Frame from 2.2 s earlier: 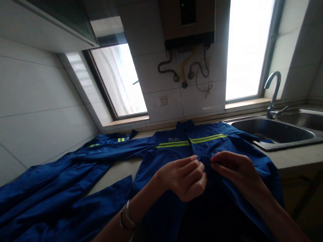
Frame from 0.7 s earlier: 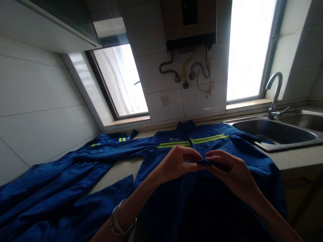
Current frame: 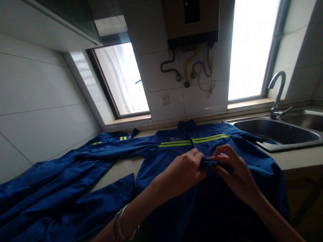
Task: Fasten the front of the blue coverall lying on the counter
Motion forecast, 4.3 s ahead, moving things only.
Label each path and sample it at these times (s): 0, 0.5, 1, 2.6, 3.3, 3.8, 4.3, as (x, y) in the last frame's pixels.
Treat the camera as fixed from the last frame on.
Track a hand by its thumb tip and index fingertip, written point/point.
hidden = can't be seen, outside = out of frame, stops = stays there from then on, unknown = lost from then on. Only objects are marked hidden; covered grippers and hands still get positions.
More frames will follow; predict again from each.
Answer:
blue coverall jacket with yellow chest stripes: (207, 176) (207, 176) (207, 176) (207, 175) (207, 177) (204, 174) (199, 169)
left hand: (206, 170)/(206, 165) (205, 170)/(206, 168) (209, 173)/(210, 166) (211, 162)/(211, 166) (214, 169)/(214, 174) (175, 154)/(171, 150) (169, 155)/(166, 152)
right hand: (212, 165)/(213, 156) (208, 165)/(207, 152) (211, 162)/(208, 152) (216, 170)/(214, 167) (223, 187)/(224, 174) unknown

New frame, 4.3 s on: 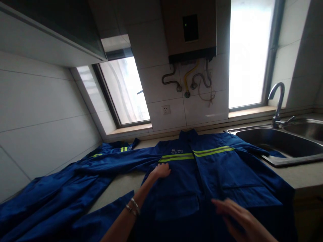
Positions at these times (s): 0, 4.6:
left hand: (171, 170)/(168, 166) (160, 158)/(163, 154)
right hand: (220, 199)/(210, 184) (174, 235)/(160, 225)

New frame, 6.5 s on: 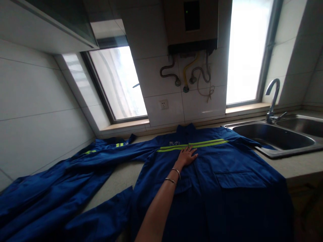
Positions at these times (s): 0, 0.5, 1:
left hand: (198, 155)/(197, 149) (200, 156)/(197, 149) (178, 154)/(175, 148)

